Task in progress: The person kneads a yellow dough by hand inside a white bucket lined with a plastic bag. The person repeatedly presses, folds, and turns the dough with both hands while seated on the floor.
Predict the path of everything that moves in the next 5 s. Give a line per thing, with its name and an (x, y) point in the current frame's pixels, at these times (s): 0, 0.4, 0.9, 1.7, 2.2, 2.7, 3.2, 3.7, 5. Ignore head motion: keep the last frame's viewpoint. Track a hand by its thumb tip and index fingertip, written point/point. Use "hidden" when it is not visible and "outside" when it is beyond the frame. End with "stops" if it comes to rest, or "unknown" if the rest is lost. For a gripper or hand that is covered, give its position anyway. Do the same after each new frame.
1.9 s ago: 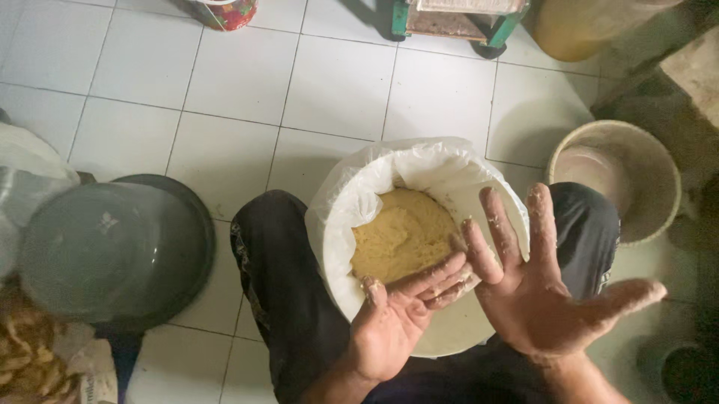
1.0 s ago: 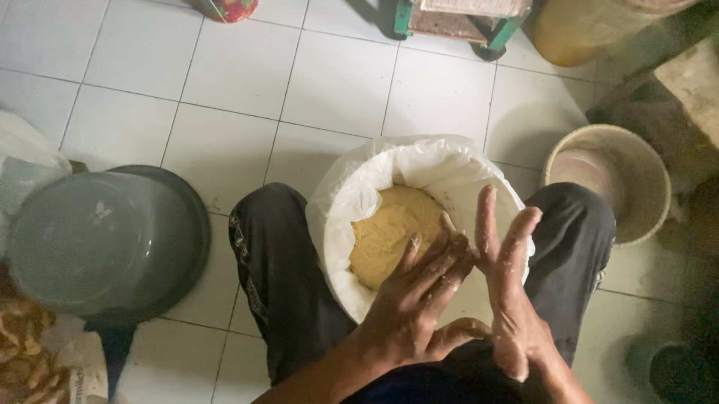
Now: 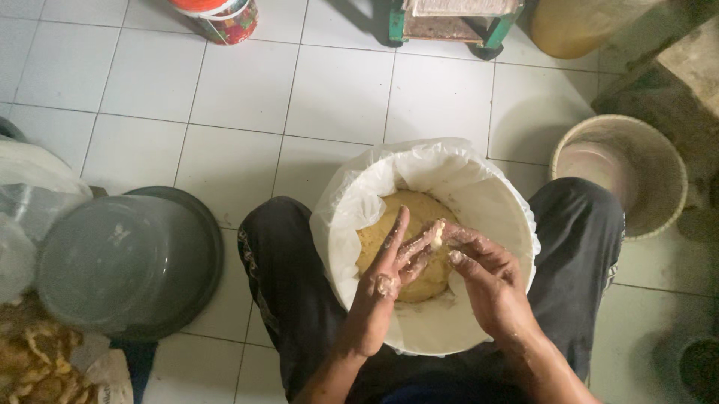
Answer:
left hand: (387, 282)/(400, 212) (328, 256)/(389, 208) (370, 294)/(383, 210) (319, 251)/(391, 214) (320, 258)/(385, 212) (322, 261)/(383, 209) (296, 284)/(384, 212) (295, 299)/(354, 210) (291, 279)/(357, 213)
right hand: (456, 260)/(444, 234) (493, 266)/(478, 218) (484, 297)/(462, 236) (437, 327)/(421, 259) (466, 319)/(424, 263) (434, 342)/(411, 274) (498, 354)/(421, 307) (451, 360)/(428, 283) (455, 333)/(428, 264)

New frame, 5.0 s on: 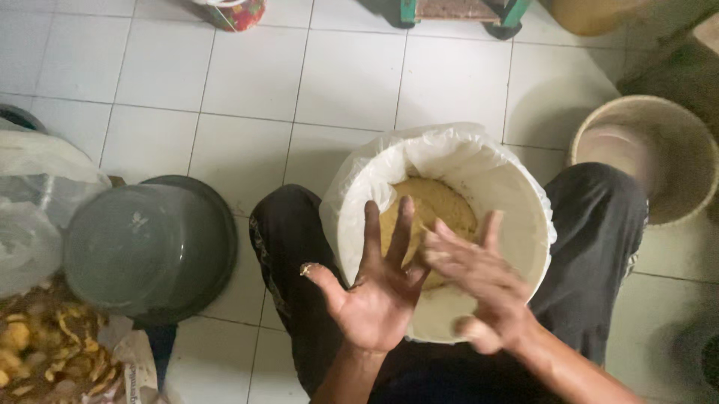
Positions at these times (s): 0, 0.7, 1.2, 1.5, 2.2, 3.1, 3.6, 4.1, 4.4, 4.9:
left hand: (303, 267)/(368, 201) (307, 258)/(377, 204) (312, 287)/(362, 204) (331, 305)/(353, 203) (317, 250)/(390, 201) (328, 275)/(380, 198) (335, 272)/(384, 199) (336, 261)/(388, 195) (347, 266)/(384, 194) (352, 272)/(379, 196)
right hand: (468, 322)/(441, 253) (494, 305)/(452, 250) (549, 329)/(481, 249) (520, 302)/(478, 241) (490, 317)/(457, 247) (470, 298)/(448, 246) (521, 292)/(474, 248) (489, 271)/(462, 238) (491, 283)/(463, 240) (432, 295)/(433, 249)

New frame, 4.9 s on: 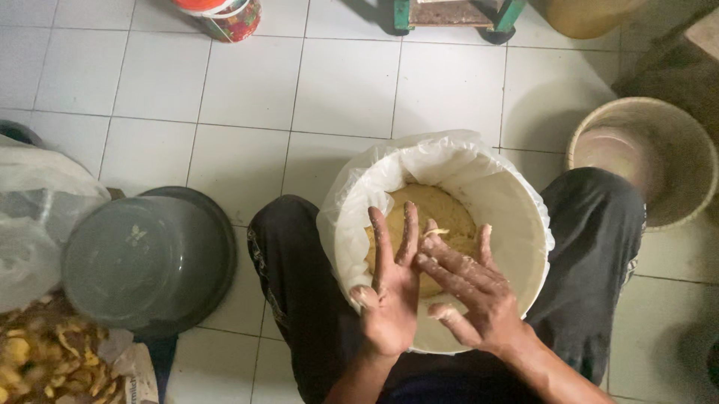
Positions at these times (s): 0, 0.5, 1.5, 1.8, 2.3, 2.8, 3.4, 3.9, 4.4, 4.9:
left hand: (349, 287)/(375, 208) (326, 272)/(384, 206) (389, 276)/(391, 207) (422, 275)/(386, 203) (427, 266)/(343, 215) (427, 269)/(335, 219) (440, 259)/(360, 211) (440, 257)/(430, 209) (420, 255)/(442, 216) (444, 281)/(459, 241)
right hand: (430, 307)/(431, 260) (549, 321)/(496, 253) (587, 315)/(486, 289) (528, 338)/(452, 291) (508, 342)/(452, 287) (506, 303)/(454, 274) (500, 357)/(456, 281) (451, 328)/(440, 274) (454, 308)/(441, 252) (498, 282)/(462, 245)

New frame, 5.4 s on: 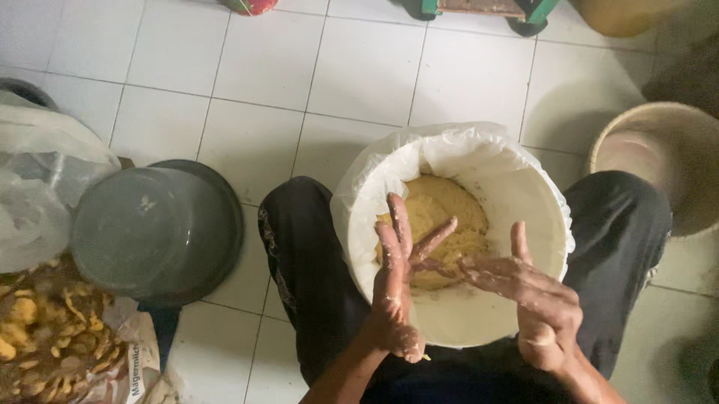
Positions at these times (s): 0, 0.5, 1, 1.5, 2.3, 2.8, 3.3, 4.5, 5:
left hand: (413, 350)/(381, 213) (371, 257)/(390, 187) (407, 255)/(415, 192) (395, 251)/(415, 192) (451, 227)/(439, 196) (435, 233)/(444, 218) (445, 218)/(436, 206) (418, 211)/(460, 211) (388, 213)/(432, 209)
right hand: (540, 325)/(478, 275) (445, 245)/(429, 218) (374, 241)/(372, 217) (392, 263)/(391, 232) (448, 258)/(440, 235) (455, 192)/(442, 184) (434, 268)/(440, 234) (484, 212)/(443, 215) (482, 226)/(422, 230)

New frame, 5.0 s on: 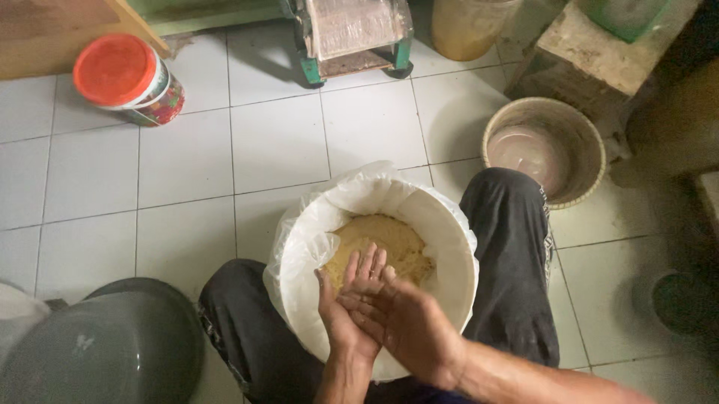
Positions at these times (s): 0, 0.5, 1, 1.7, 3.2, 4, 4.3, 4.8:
left hand: (317, 272)/(359, 253) (350, 276)/(355, 257) (339, 262)/(361, 250) (366, 273)/(350, 256) (387, 289)/(398, 266) (330, 257)/(351, 244) (332, 264)/(356, 248) (328, 263)/(367, 240)
right hand: (390, 258)/(349, 277) (357, 302)/(353, 269) (364, 282)/(329, 290) (359, 265)/(335, 283) (391, 208)/(366, 214) (414, 273)/(374, 245) (364, 260)/(352, 239) (348, 270)/(349, 236)

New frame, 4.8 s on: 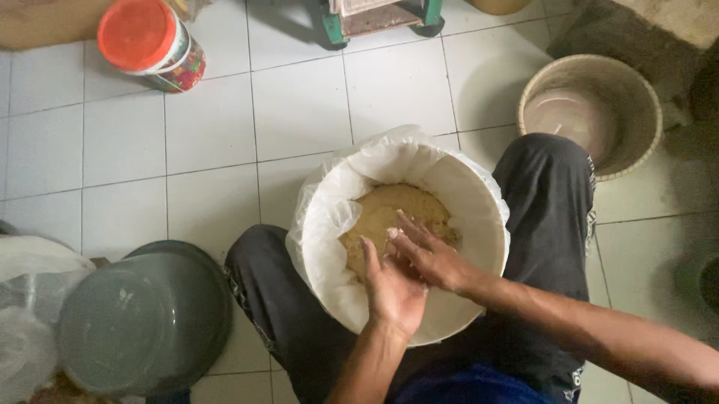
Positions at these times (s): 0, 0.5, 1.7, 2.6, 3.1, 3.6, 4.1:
left hand: (359, 241)/(398, 218) (388, 242)/(395, 222) (428, 228)/(393, 205) (408, 219)/(393, 201) (396, 234)/(382, 225) (408, 237)/(391, 224) (378, 229)/(389, 215)
right hand: (380, 250)/(381, 214) (370, 244)/(359, 194) (409, 272)/(375, 227) (395, 326)/(383, 296) (403, 272)/(381, 228) (411, 218)/(387, 222) (387, 249)/(383, 228)

